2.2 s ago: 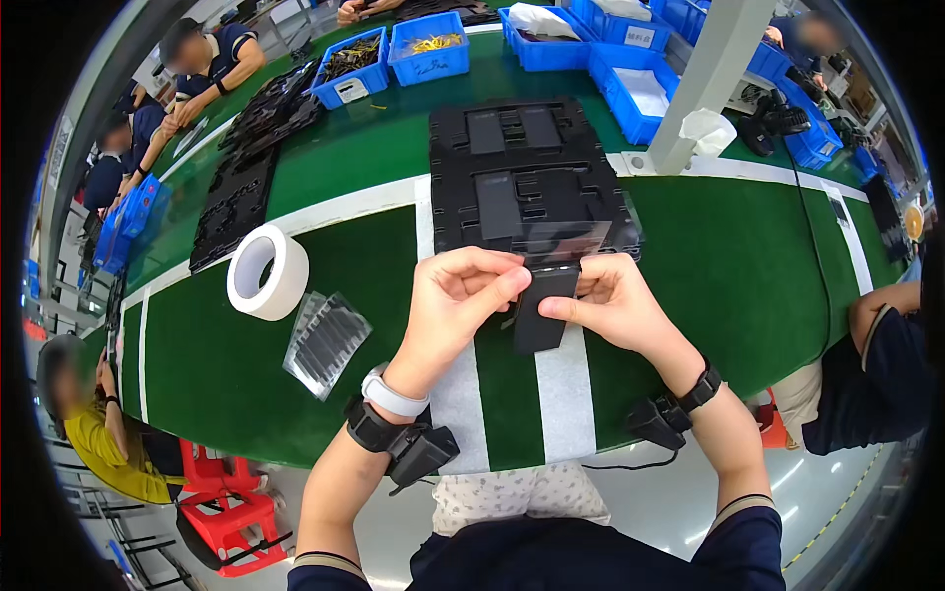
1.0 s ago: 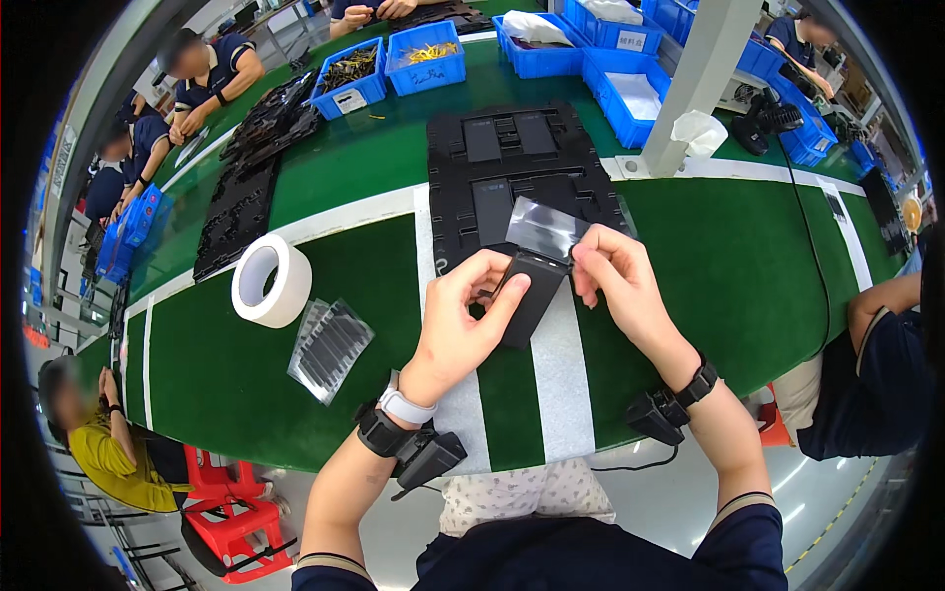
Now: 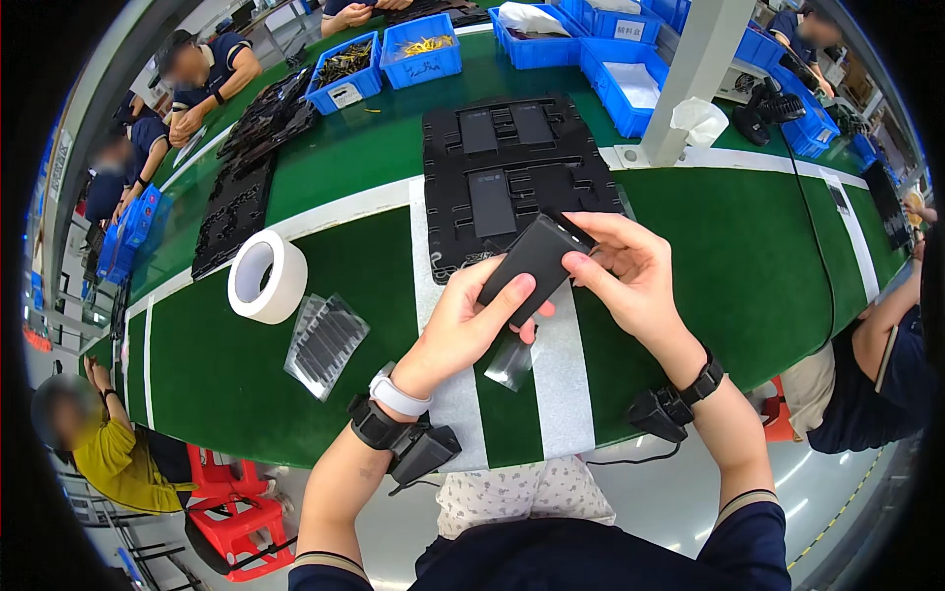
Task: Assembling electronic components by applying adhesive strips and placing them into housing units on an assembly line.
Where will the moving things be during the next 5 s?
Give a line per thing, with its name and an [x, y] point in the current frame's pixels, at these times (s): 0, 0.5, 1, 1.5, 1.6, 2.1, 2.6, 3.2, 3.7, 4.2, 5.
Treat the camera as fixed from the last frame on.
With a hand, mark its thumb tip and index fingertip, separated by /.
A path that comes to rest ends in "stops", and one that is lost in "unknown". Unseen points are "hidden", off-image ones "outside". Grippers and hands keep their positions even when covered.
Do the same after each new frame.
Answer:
black rectangular battery: [534, 267] [530, 277] [533, 287] [523, 293] [537, 313] [542, 265] [549, 262] [576, 197] [553, 184] stops
clear film with black adhesive strips: [511, 361] [511, 361] [511, 361] [511, 361] [511, 361] [511, 361] [511, 361] [511, 359] [531, 293] [538, 276] [533, 340]
left hand: [532, 277]/[547, 274] [533, 288]/[545, 278] [531, 293]/[534, 294] [518, 285]/[521, 302] [526, 293]/[536, 317] [517, 268]/[537, 274] [527, 286]/[529, 281] [516, 350]/[523, 317] [524, 297]/[513, 274] [518, 278]/[522, 266] [526, 321]/[530, 286]
right hand: [564, 264]/[559, 216] [568, 276]/[562, 238] [561, 257]/[571, 267] [568, 285]/[540, 239] [572, 282]/[550, 249] [559, 261]/[554, 200] [558, 248]/[576, 207] [581, 221]/[593, 186] [574, 236]/[566, 218] [547, 270]/[542, 263] [646, 203]/[647, 193]

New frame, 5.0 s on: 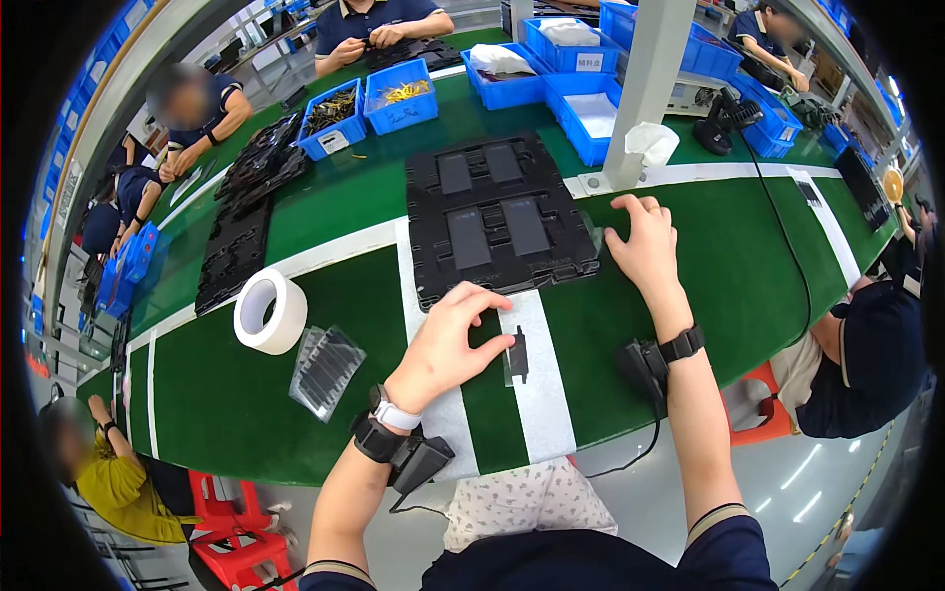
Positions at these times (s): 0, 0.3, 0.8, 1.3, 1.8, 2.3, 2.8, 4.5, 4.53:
black rectangular battery: [468, 238] [468, 238] [468, 238] [468, 238] [471, 238] [478, 229] [464, 281] [487, 292] [488, 296]
narrow clear backing strip: [595, 236] [603, 244] [619, 260] stops
left hand: [509, 342]/[510, 310] [482, 307]/[477, 271] [482, 308]/[479, 279] [483, 306]/[476, 281] [478, 294]/[463, 271] [462, 275]/[445, 251] [471, 277]/[462, 260] [490, 290]/[501, 277] [492, 291]/[504, 278]
right hand: [615, 225]/[616, 216] [612, 236]/[598, 224] [497, 266]/[494, 246] [485, 263]/[494, 232] [482, 262]/[487, 223] [485, 240]/[493, 222] [488, 284]/[483, 245] [512, 257]/[495, 238] [517, 251]/[498, 238]

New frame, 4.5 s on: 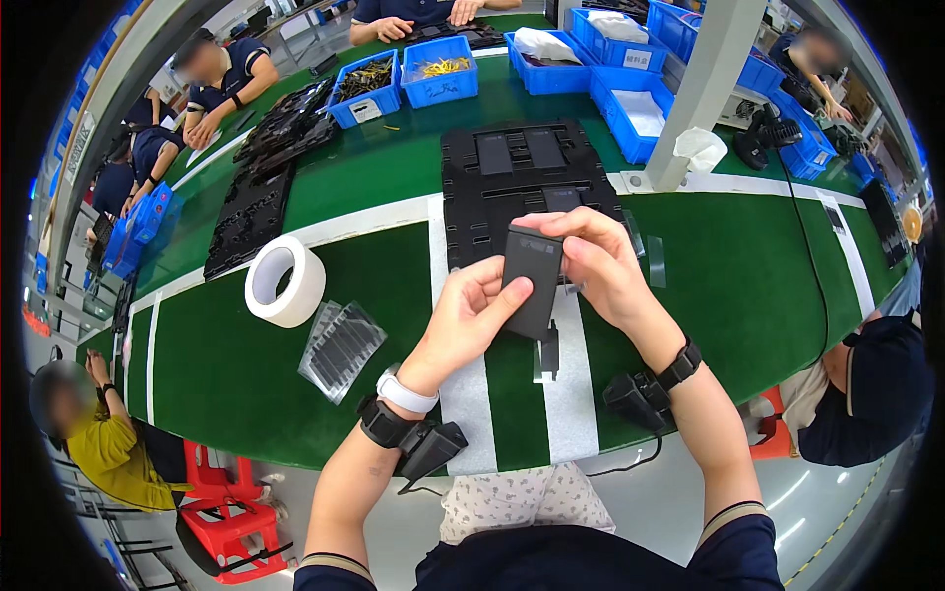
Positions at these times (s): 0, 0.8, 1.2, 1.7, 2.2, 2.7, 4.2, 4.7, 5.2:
black rectangular battery: [529, 284] [571, 290] [601, 372] [604, 379] [603, 380] [603, 380] [547, 305] stops
clear film with black adhesive strips: [546, 353] [546, 353] [550, 357] [566, 385] [568, 389] [570, 389] [542, 259] [550, 258] [556, 270]
left hand: [529, 279]/[540, 267] [533, 296]/[544, 295] [537, 360]/[540, 333] [551, 389]/[544, 364] [556, 393]/[551, 366] [557, 392]/[552, 366] [536, 298]/[523, 273] [538, 303]/[529, 273] [527, 296]/[525, 281]
right hand: [561, 240]/[542, 224] [595, 295]/[576, 206] [602, 399]/[595, 368] [605, 410]/[592, 385] [608, 409]/[596, 387] [610, 410]/[597, 386] [582, 270]/[567, 259] [550, 305]/[541, 288] [549, 310]/[550, 297]

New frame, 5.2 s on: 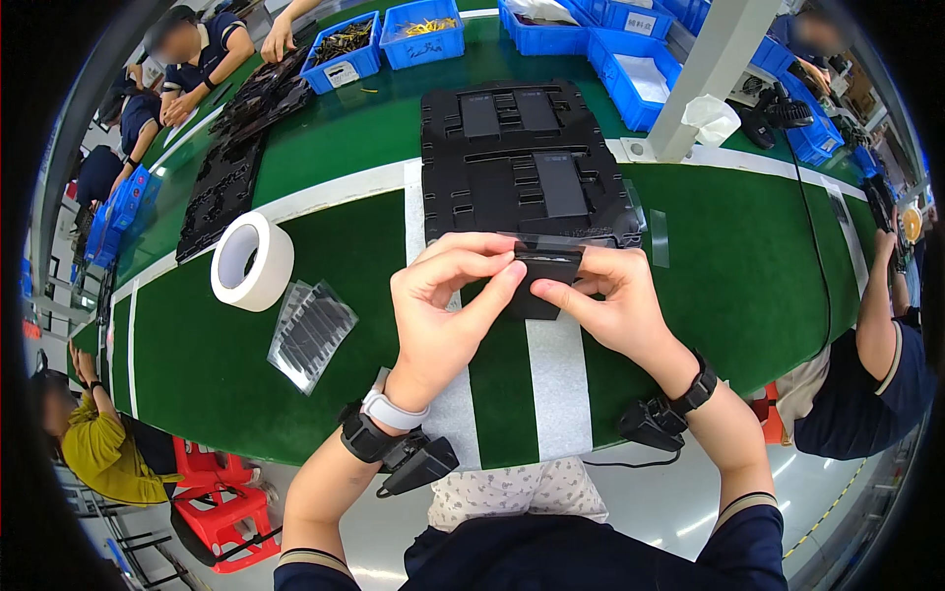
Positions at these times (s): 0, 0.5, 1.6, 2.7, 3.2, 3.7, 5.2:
black rectangular battery: [543, 285] [537, 305] [516, 265] [541, 273] [534, 279] [532, 299] [487, 200]
clear film with black adhesive strips: [549, 245] [540, 259] [515, 352] stops
left hand: [515, 275]/[513, 258] [516, 281]/[512, 266] [506, 253]/[509, 243] [537, 279]/[553, 270] [531, 286]/[539, 286] [519, 275]/[527, 295] [482, 246]/[463, 204]
right hand: [541, 290]/[542, 275] [536, 310]/[522, 278] [542, 275]/[549, 268] [572, 267]/[566, 227] [564, 258]/[565, 265] [564, 292]/[552, 247] [584, 230]/[587, 201]

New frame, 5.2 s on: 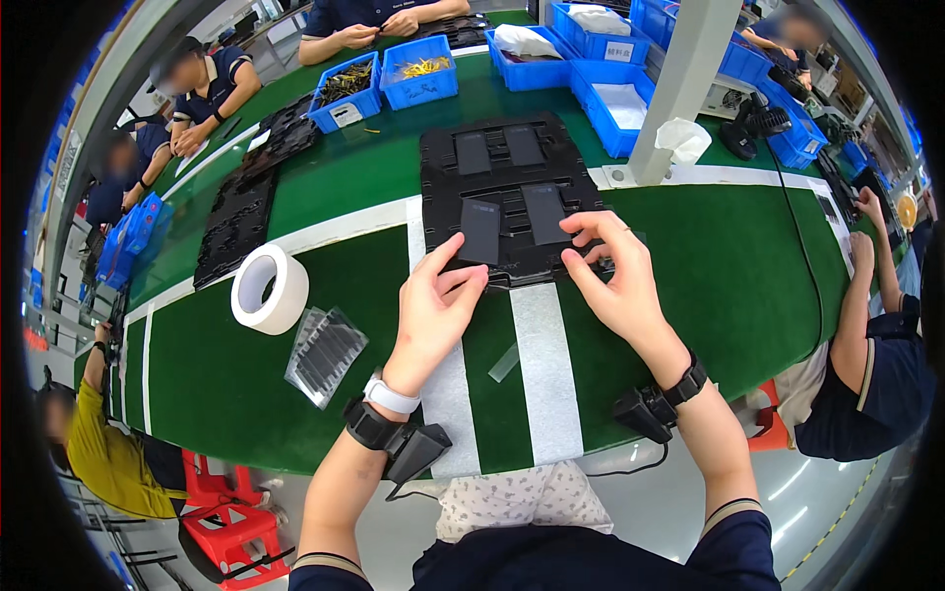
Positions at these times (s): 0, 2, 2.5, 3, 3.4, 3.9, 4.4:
left hand: [479, 273]/[460, 235] [512, 307]/[495, 248] [506, 305]/[491, 251] [520, 303]/[506, 249] [507, 305]/[492, 251] [494, 305]/[480, 253] [495, 307]/[480, 256]
right hand: [568, 254]/[569, 228] [771, 421]/[776, 396] [649, 426]/[648, 373] [486, 398]/[476, 296] [508, 587]/[502, 571] [487, 528]/[474, 523] outside/[502, 559]

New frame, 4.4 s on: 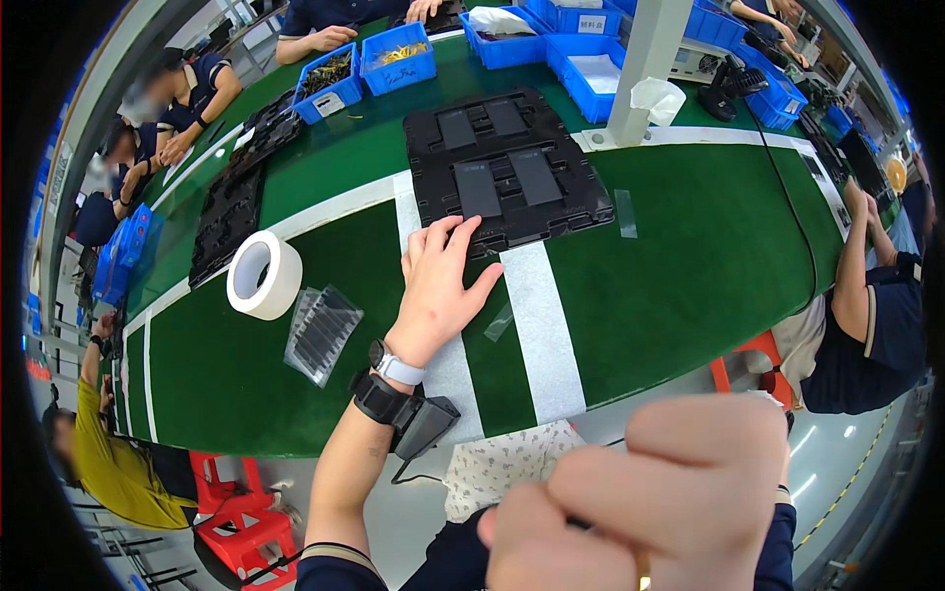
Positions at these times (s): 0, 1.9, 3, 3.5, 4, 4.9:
clear film with black adhesive strips: [499, 322] [618, 184] hidden hidden hidden [623, 185]
clear film with black adhesive strips: hidden hidden hidden hidden [342, 312] [512, 232]
left hand: [492, 272]/[473, 222] [494, 259]/[476, 207] [504, 269]/[481, 217] [490, 272]/[474, 230] [334, 333]/[314, 314] [502, 243]/[502, 225]
right hand: [482, 549]/[517, 503] [621, 199]/[646, 203] [566, 215]/[584, 174] [561, 208]/[565, 174] [561, 205]/[562, 172] [533, 232]/[528, 213]

